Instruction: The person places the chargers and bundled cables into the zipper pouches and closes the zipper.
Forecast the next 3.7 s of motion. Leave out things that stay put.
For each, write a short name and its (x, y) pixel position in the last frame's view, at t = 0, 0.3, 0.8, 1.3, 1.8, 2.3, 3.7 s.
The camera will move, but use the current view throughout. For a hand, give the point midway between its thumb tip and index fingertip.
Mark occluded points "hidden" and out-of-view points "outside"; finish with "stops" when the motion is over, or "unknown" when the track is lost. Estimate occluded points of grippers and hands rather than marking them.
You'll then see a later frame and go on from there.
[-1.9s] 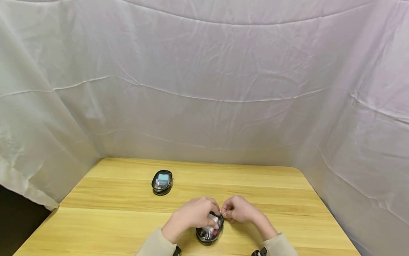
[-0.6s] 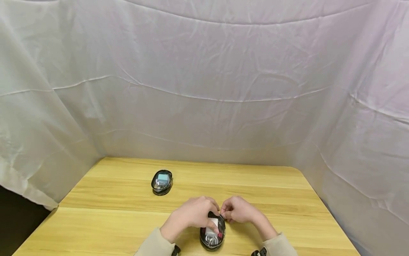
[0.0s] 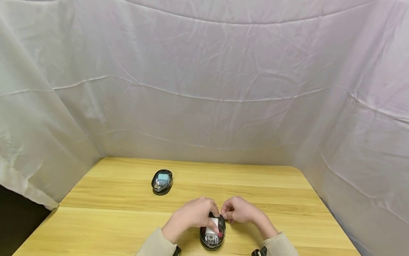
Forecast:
clear black-trimmed zipper pouch with white charger: (212, 230) (212, 230) (212, 230) (213, 230) (212, 231) (213, 231) (209, 222)
left hand: (220, 226) (220, 227) (219, 228) (219, 227) (219, 228) (219, 227) (206, 221)
right hand: (225, 218) (226, 219) (227, 222) (227, 222) (229, 225) (227, 224) (214, 221)

